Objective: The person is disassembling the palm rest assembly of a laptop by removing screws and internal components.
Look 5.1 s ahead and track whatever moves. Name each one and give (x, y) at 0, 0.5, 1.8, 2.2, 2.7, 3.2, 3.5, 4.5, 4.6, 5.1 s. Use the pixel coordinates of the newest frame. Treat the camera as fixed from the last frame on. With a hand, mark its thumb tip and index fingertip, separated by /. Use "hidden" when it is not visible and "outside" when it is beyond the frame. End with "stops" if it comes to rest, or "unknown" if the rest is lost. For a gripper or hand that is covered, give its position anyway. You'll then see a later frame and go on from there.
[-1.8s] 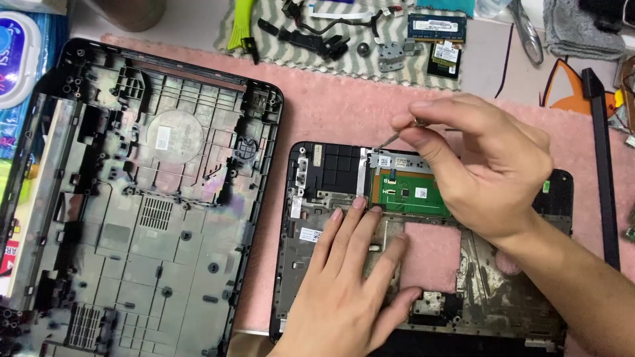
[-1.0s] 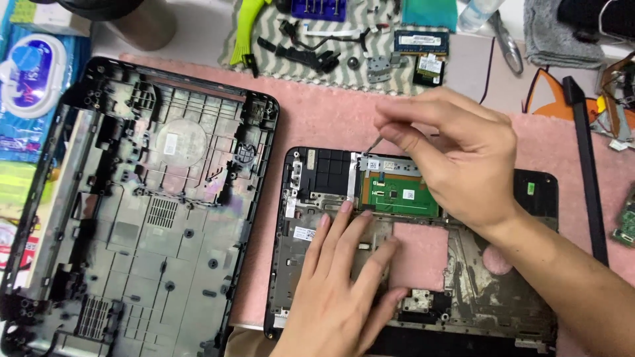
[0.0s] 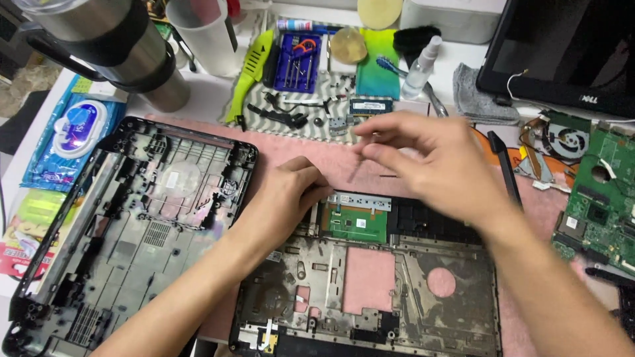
small silver precision screwdriver: (359, 163) (403, 173) hidden hidden hidden hidden hidden (446, 172) (446, 172) (442, 176)
left hand: (331, 191)/(323, 196) (352, 195)/(336, 190) (355, 188)/(356, 182) (375, 206)/(371, 199) (391, 208)/(386, 202) (388, 203)/(384, 202) (383, 205)/(384, 203) (338, 87)/(340, 94) (325, 74)/(327, 74) (340, 81)/(338, 86)
right hand: (368, 155)/(354, 133) (399, 187)/(400, 176) (416, 199)/(402, 205) (411, 200)/(396, 202) (418, 199)/(399, 203) (409, 198)/(399, 202) (417, 200)/(405, 201) (457, 168)/(445, 167) (460, 166)/(447, 167) (455, 169)/(440, 169)

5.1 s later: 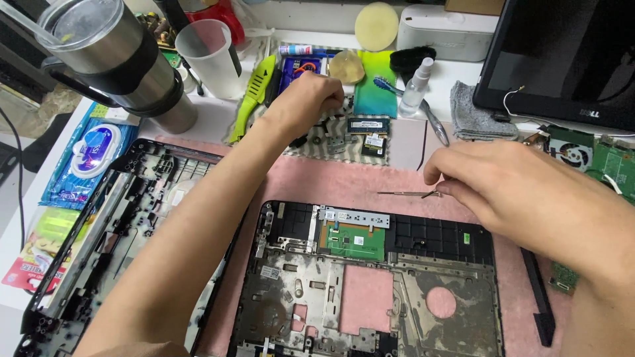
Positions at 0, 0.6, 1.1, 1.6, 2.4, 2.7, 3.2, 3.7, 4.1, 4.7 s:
small silver precision screwdriver: (437, 191) (433, 193) (435, 195) (425, 208) (436, 204) (438, 204) (436, 205) (434, 206) (434, 208) (355, 253)
perforated metal touchpad button bracket: (357, 217) (357, 217) (357, 217) (357, 217) (364, 218) (365, 225) (361, 233) (358, 229) (356, 213) (295, 154)
left hand: (339, 101)/(337, 105) (330, 106)/(325, 108) (316, 108)/(322, 101) (342, 234)/(349, 204) (343, 226)/(347, 208) (346, 228)/(347, 208) (345, 222)/(349, 206) (338, 230)/(345, 219) (336, 215)/(337, 210) (294, 181)/(294, 167)
right hand: (448, 185)/(434, 185) (446, 188)/(435, 188) (446, 195)/(425, 176) (437, 205)/(417, 193) (448, 197)/(432, 188) (450, 200)/(431, 189) (454, 198)/(431, 188) (452, 200)/(428, 191) (453, 199)/(428, 191) (363, 246)/(329, 230)

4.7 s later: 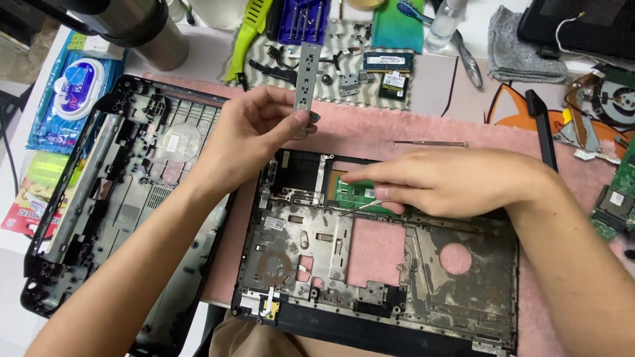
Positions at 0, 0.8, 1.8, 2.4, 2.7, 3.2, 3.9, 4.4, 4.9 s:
small silver precision screwdriver: (369, 205) (372, 212) (384, 225) (386, 232) (388, 235) (394, 245) (410, 229) (418, 224) (445, 215)
perforated metal touchpad button bracket: (307, 84) (293, 93) (307, 127) (311, 130) (279, 88) (310, 58) (381, 59) (392, 60) (375, 66)
left hand: (304, 123)/(303, 108) (294, 128)/(290, 116) (307, 158)/(312, 152) (311, 162)/(314, 154) (284, 120)/(289, 113) (295, 72)/(303, 69) (362, 59)/(372, 47) (362, 70)/(383, 55) (251, 134)/(254, 128)
right hand: (379, 197)/(341, 180) (379, 203)/(353, 209) (390, 214)/(340, 193) (393, 216)/(341, 189) (408, 210)/(338, 205) (414, 222)/(344, 199) (417, 214)/(350, 182) (429, 210)/(358, 182) (447, 216)/(401, 201)

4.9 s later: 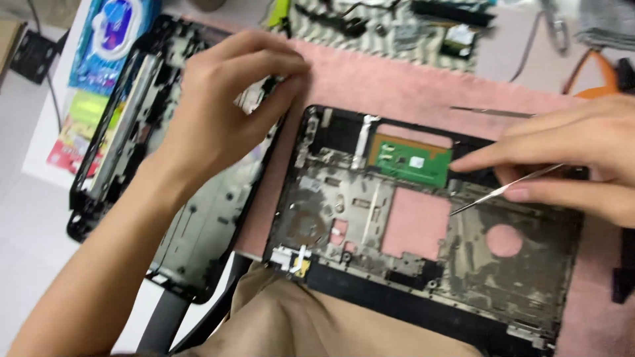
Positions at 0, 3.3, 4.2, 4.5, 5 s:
small silver precision screwdriver: (504, 189) hidden (293, 227) (286, 231) (266, 235)
black laptop palm rest assembly: (419, 220) (433, 197) (388, 210) (393, 211) (393, 207)
left hand: (304, 77)/(307, 71) (259, 230)/(231, 240) (215, 253)/(234, 254) (218, 249)/(243, 247) (233, 244)/(241, 237)

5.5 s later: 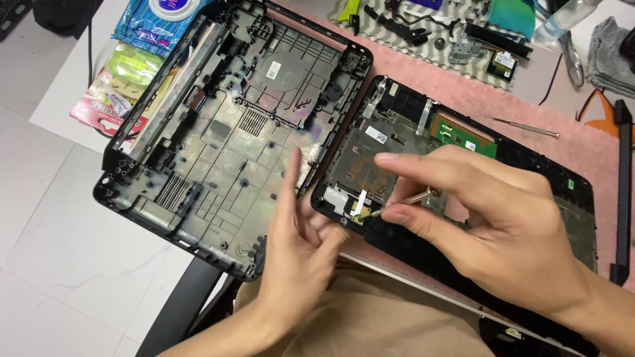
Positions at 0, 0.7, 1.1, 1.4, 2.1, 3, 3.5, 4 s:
small silver precision screwdriver: (405, 202) (372, 197) (358, 194) (355, 195) (411, 172) hidden hidden (395, 195)
black laptop palm rest assembly: (456, 193) (444, 178) (423, 172) (410, 165) (409, 163) (438, 189) (463, 199) (442, 186)
left hand: (342, 228)/(296, 151) (337, 216)/(345, 209) (336, 233)/(347, 199) (337, 237)/(349, 201) (337, 243)/(331, 224) (340, 240)/(347, 213) (344, 231)/(357, 233) (344, 235)/(349, 246)
right hand: (387, 212)/(384, 159) (357, 207)/(337, 182) (368, 194)/(359, 169) (357, 196)/(364, 174) (411, 181)/(420, 134) (385, 173)/(385, 173) outside/(462, 0) (383, 198)/(378, 182)

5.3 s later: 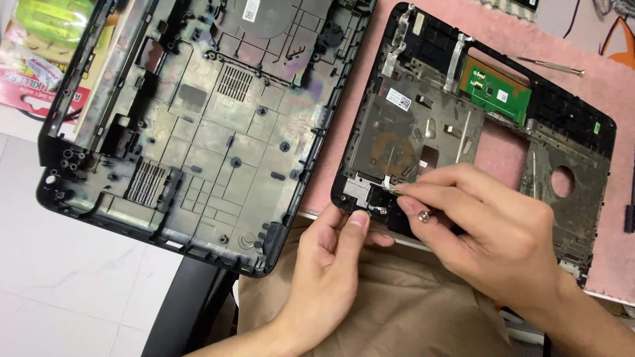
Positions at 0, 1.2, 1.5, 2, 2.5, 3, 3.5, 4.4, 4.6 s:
small silver precision screwdriver: (423, 214) (421, 229) (423, 238) (449, 188) (451, 191) (450, 200) (446, 213) outside outside
black laptop palm rest assembly: (486, 153) (483, 150) (484, 152) (489, 148) (490, 147) (490, 147) (491, 148) outside outside
small power button board with white ribbon cable: (390, 188) (395, 198) (396, 202) (408, 174) (410, 177) (409, 183) (406, 194) hidden hidden
left hand: (362, 212)/(379, 216) (366, 223)/(373, 211) (366, 223)/(374, 213) (365, 221)/(377, 217) (364, 222)/(377, 219) (365, 222)/(377, 220) (367, 223)/(377, 214) (438, 211)/(447, 183) outside
right hand: (407, 202)/(405, 190) (402, 220)/(403, 200) (404, 228)/(403, 208) (425, 171)/(430, 171) (430, 170)/(433, 176) (427, 180)/(430, 183) (415, 199)/(421, 197) outside outside

